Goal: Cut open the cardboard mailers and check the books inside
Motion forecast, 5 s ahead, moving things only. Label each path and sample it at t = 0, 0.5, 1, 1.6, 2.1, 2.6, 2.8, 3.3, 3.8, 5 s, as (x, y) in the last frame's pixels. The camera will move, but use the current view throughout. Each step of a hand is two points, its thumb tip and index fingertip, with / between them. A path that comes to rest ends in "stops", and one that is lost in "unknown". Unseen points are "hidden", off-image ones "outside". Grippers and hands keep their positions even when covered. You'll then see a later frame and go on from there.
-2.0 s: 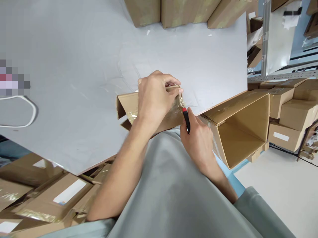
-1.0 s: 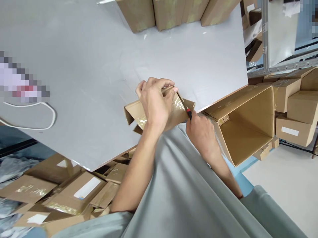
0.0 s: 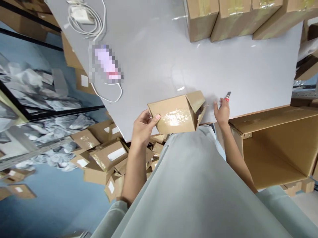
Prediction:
small cardboard mailer box: (176, 114) (185, 106) (188, 102) (190, 102) (192, 104) (192, 102) (191, 100) stops
red and black utility knife: (226, 101) (221, 113) stops
left hand: (160, 115)/(156, 110) (163, 105)/(160, 104) (165, 106)/(167, 108) (177, 130)/(177, 130) (188, 123)/(188, 115) (170, 113)/(171, 105) (160, 115)/(160, 105) (195, 109)/(196, 106) (203, 106)/(204, 106) (200, 104)/(202, 105)
right hand: (215, 102)/(218, 99) (208, 97)/(209, 95) (224, 91)/(222, 89) (214, 57)/(216, 58) (207, 80)/(206, 77) (222, 100)/(217, 93) (229, 99)/(227, 90) (222, 101)/(220, 101) (219, 105)/(217, 103) (217, 100)/(213, 102)

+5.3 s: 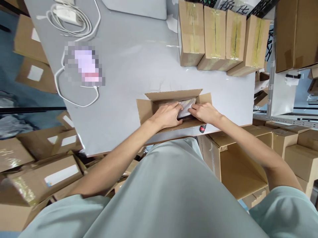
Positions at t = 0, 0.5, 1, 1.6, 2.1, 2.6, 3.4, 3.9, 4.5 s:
small cardboard mailer box: (175, 110) (190, 138) stops
paperback book with colorful cover: (185, 108) (172, 104) (174, 128) (222, 122) (239, 123) (223, 130) (195, 140) (159, 142) (155, 121)
white foam wrapping sleeve: (185, 108) (172, 104) (174, 126) (222, 122) (240, 122) (223, 130) (156, 140) (184, 94) (216, 115)
left hand: (181, 119)/(182, 112) (166, 108)/(164, 101) (160, 129)/(162, 112) (214, 115)/(198, 106) (239, 116)/(221, 111) (211, 118)/(197, 116) (133, 122)/(132, 117) (135, 160)/(165, 138) (140, 129)/(160, 123)
right hand: (194, 111)/(191, 112) (204, 105)/(207, 94) (208, 133)/(206, 124) (253, 156)/(231, 155) unknown

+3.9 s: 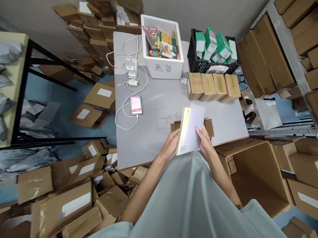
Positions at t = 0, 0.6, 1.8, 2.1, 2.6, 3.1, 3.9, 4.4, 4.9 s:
paperback book with colorful cover: (189, 131) (185, 123) (181, 123) (200, 121) (200, 131) (192, 127) (197, 132) (197, 131) (196, 128)
white foam wrapping sleeve: (198, 109) (215, 120) (195, 131) hidden hidden hidden hidden hidden hidden
left hand: (186, 130)/(191, 131) (183, 123)/(185, 127) (184, 128)/(184, 132) (203, 136)/(198, 122) (192, 132)/(190, 133) (189, 131)/(186, 129) (192, 131)/(185, 128) (194, 132)/(191, 136) (191, 131)/(189, 138)
right hand: (197, 127)/(194, 122) (220, 119)/(216, 119) (196, 128)/(191, 122) (198, 134)/(194, 124) (207, 129)/(200, 126) (202, 127)/(201, 121) (205, 130)/(200, 132) (205, 129)/(199, 129) (204, 129)/(203, 121)

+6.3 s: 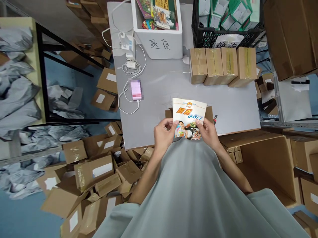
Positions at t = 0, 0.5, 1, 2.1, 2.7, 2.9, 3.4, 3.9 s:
paperback book with colorful cover: (189, 120) (187, 117) (184, 118) (190, 112) (195, 118) (193, 117) (190, 110) (190, 121)
left hand: (178, 121)/(176, 123) (177, 118)/(175, 122) (178, 120)/(177, 124) (184, 125)/(182, 117) (184, 122)/(183, 125) (181, 121)/(181, 123) (191, 131)/(192, 126) (177, 124)/(176, 122)
right hand: (196, 121)/(192, 121) (195, 125)/(193, 125) (194, 132)/(185, 121) (197, 119)/(196, 124) (202, 120)/(203, 125) (202, 118)/(202, 116) (190, 124)/(188, 124) (199, 124)/(194, 121)

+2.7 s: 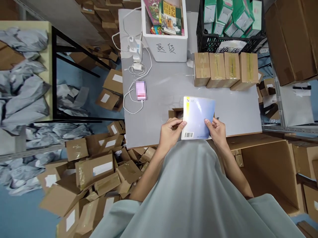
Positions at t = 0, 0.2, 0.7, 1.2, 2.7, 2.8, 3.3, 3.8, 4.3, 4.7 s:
paperback book with colorful cover: (198, 118) (196, 117) (194, 109) (194, 119) (191, 114) (190, 114) (190, 112) (192, 106) (195, 97) (191, 99)
left hand: (187, 122)/(186, 124) (184, 120)/(184, 122) (194, 130)/(195, 126) (180, 123)/(179, 122) (177, 112)/(170, 119) (177, 109)/(171, 115) (177, 102)/(173, 109) (195, 90)/(191, 101) (190, 91)/(185, 99) (189, 102)/(187, 99)
right hand: (205, 120)/(205, 125) (205, 118)/(204, 117) (194, 123)/(191, 124) (202, 123)/(196, 121) (198, 110)/(198, 107) (194, 111)/(196, 110) (194, 113)/(194, 113) (186, 110)/(182, 112) (201, 99)/(201, 93) (203, 99)/(202, 97)

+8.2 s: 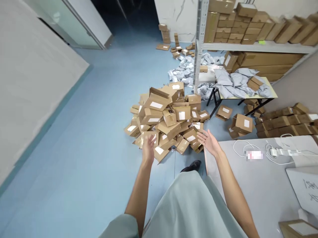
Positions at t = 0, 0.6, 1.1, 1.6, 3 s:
left hand: (146, 135)/(153, 133) (241, 162)/(237, 159) outside outside outside
right hand: (206, 129)/(200, 128) (283, 227)/(271, 209) outside outside outside

